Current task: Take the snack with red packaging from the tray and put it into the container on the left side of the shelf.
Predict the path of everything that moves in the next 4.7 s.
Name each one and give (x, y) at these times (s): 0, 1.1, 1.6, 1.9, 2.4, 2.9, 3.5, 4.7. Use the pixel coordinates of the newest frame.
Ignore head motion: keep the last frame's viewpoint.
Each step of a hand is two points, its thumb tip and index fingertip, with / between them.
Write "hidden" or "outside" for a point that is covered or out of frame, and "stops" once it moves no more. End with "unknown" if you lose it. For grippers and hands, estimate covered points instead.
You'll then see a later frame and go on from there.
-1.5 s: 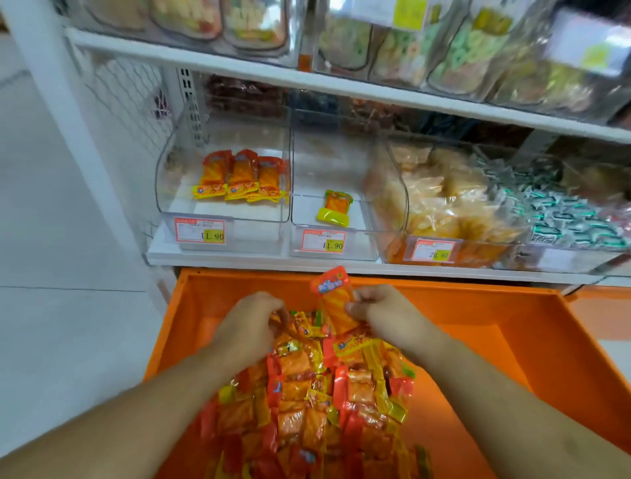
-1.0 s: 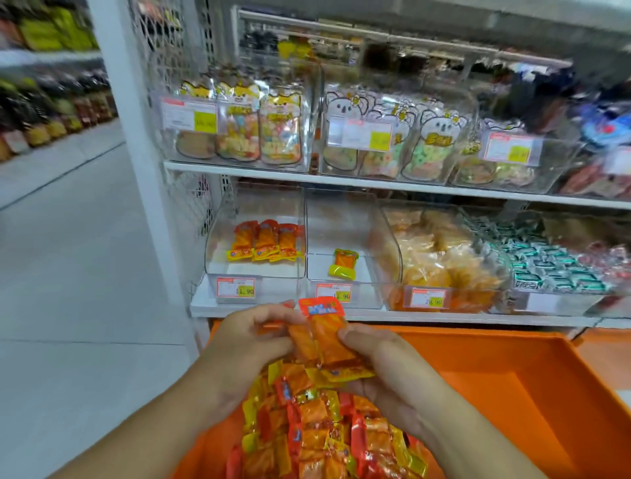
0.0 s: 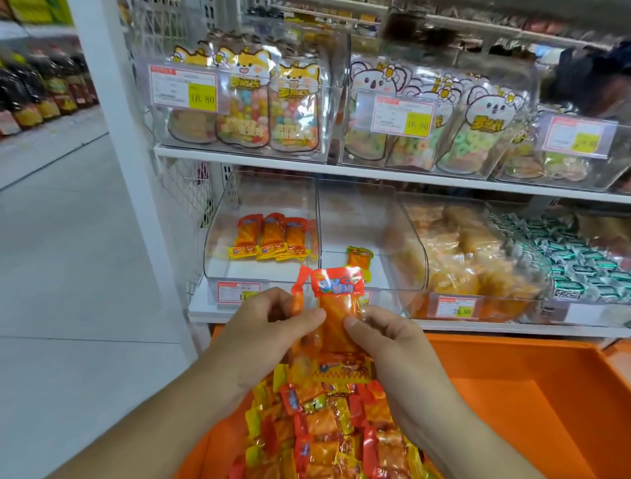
red-topped orange snack packet: (338, 321) (331, 321) (300, 281) (252, 230) (242, 266) stops
left hand: (328, 305)/(313, 315) (328, 339)/(318, 304) (276, 269)/(267, 260) (198, 245)/(199, 222) (215, 263)/(218, 242) (224, 264)/(220, 246) (213, 269)/(196, 238) (312, 411)/(309, 395)
right hand: (345, 309)/(339, 327) (334, 329)/(351, 339) (301, 277)/(308, 275) (254, 229)/(260, 221) (237, 269)/(248, 266) (241, 273)/(256, 274) (242, 270)/(250, 265) (335, 427)/(335, 404)

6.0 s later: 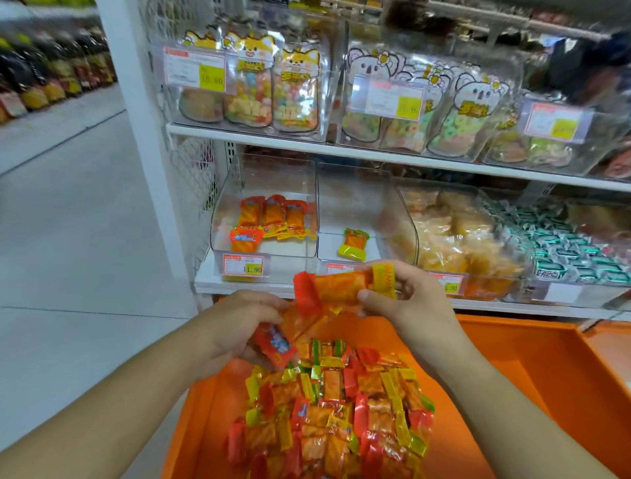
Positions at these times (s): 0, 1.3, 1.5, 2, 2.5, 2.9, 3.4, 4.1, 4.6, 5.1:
red-topped orange snack packet: (341, 288) (310, 334) (311, 311) (281, 245) (274, 244) (272, 249) (274, 252) (278, 253) (276, 254) (275, 259)
left hand: (282, 322)/(297, 308) (312, 309)/(303, 287) (310, 287)/(308, 280) (279, 239)/(274, 223) (278, 242)/(273, 231) (273, 245)/(261, 238) (277, 250)/(275, 224) (292, 259)/(282, 232) (287, 259)/(276, 233) (285, 240)/(276, 228)
right hand: (359, 294)/(359, 276) (314, 338)/(321, 327) (317, 309)/(319, 302) (310, 272)/(313, 227) (320, 268)/(312, 220) (318, 271)/(311, 221) (319, 270)/(312, 220) (319, 269)/(312, 221) (325, 267)/(310, 220) (323, 278)/(315, 232)

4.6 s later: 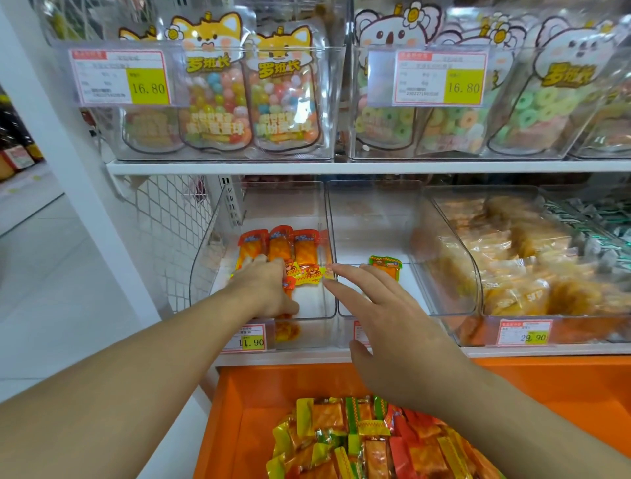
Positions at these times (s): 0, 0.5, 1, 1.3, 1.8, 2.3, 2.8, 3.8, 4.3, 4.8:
red-topped orange snack packet: hidden hidden hidden hidden (417, 436) (408, 447) (419, 456) (350, 405) (379, 381) (363, 450)
red-topped orange snack packet: hidden hidden hidden hidden outside (320, 461) (339, 447) (320, 413) (370, 399) hidden
left hand: (300, 311)/(284, 277) (294, 289)/(282, 273) outside/(330, 463) outside/(326, 456) outside/(320, 473) outside/(310, 464) outside/(334, 408) (328, 400)/(343, 386) (311, 395)/(339, 381) (373, 464)/(355, 402)
right hand: (353, 335)/(324, 269) (352, 356)/(333, 286) outside/(420, 466) (427, 477)/(428, 423) (427, 447)/(429, 419) (413, 424)/(408, 430) (430, 430)/(434, 454) (386, 421)/(343, 371) (408, 393)/(394, 385) (379, 407)/(381, 424)

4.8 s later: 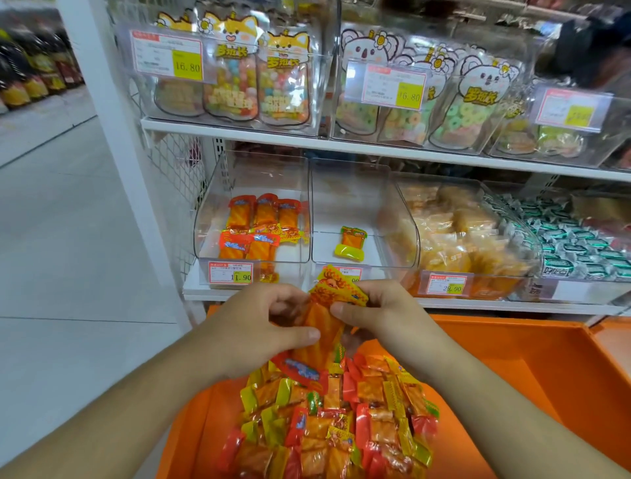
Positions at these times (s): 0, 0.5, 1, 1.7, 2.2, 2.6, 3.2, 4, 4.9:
red-topped orange snack packet: (319, 331) (318, 312) (309, 325) (272, 221) (287, 246) (286, 257) stops
left hand: (325, 333)/(318, 305) (319, 334)/(311, 305) (303, 307)/(300, 282) (271, 222)/(264, 198) (290, 248)/(286, 227) (292, 253)/(288, 232) (269, 254)/(273, 223) (275, 261)/(281, 234) (255, 261)/(272, 243)
right hand: (333, 307)/(333, 318) (339, 281)/(336, 293) (309, 329)/(308, 311) (325, 270)/(327, 250) (338, 283)/(336, 266) (318, 280)/(304, 226) (318, 279)/(300, 231) (318, 282)/(299, 234) (324, 284)/(297, 244)

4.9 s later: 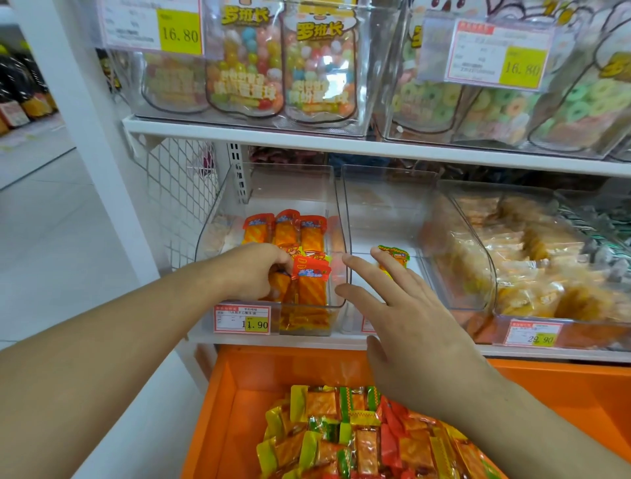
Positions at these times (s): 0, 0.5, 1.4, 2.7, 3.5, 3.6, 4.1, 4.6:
red-topped orange snack packet: hidden hidden hidden (396, 434) (412, 453) (425, 450) (418, 397) (428, 346)
red-topped orange snack packet: hidden hidden hidden outside (336, 436) (339, 426) (364, 381) (351, 368)
left hand: (276, 294)/(296, 270) (293, 284)/(299, 255) (301, 268)/(311, 253) outside/(340, 478) (323, 433)/(318, 427) (326, 436)/(330, 403) (342, 393)/(360, 368) (330, 383)/(344, 341)
right hand: (370, 339)/(333, 282) (367, 343)/(331, 285) (384, 347)/(353, 285) (405, 458)/(401, 422) (425, 426)/(435, 419) (442, 420)/(455, 420) (461, 369)/(464, 375) (467, 366)/(456, 328)

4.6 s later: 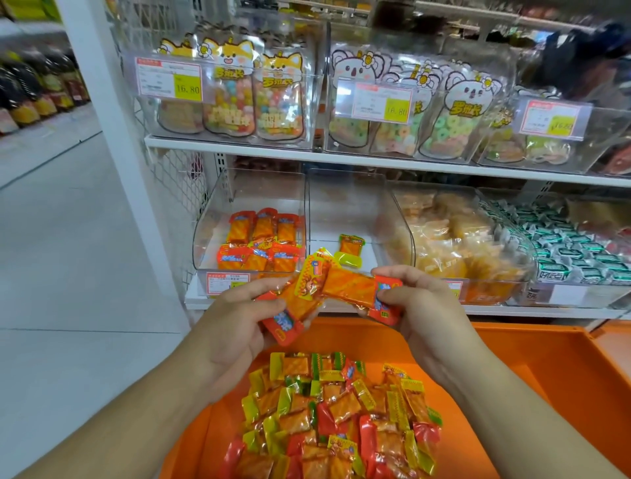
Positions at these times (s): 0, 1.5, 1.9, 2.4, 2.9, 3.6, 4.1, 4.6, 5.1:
red-topped orange snack packet: (353, 287) (320, 336) (319, 334) (266, 232) (285, 215) (288, 224) stops
red-topped orange snack packet: (300, 297) (292, 321) hidden hidden hidden hidden hidden hidden hidden
left hand: (285, 305)/(296, 282) (298, 299)/(301, 297) (321, 336)/(318, 306) (268, 233)/(255, 218) (288, 213)/(277, 210) (287, 231)/(279, 217) (285, 227)/(278, 214) (301, 300)/(308, 293) (319, 427)/(318, 411)
right hand: (377, 298)/(370, 275) (337, 312)/(335, 301) (326, 300)/(329, 274) (310, 286)/(306, 229) (313, 308)/(301, 255) (308, 287)/(302, 231) (314, 288)/(304, 233) (353, 334)/(344, 301) (386, 415)/(386, 394)

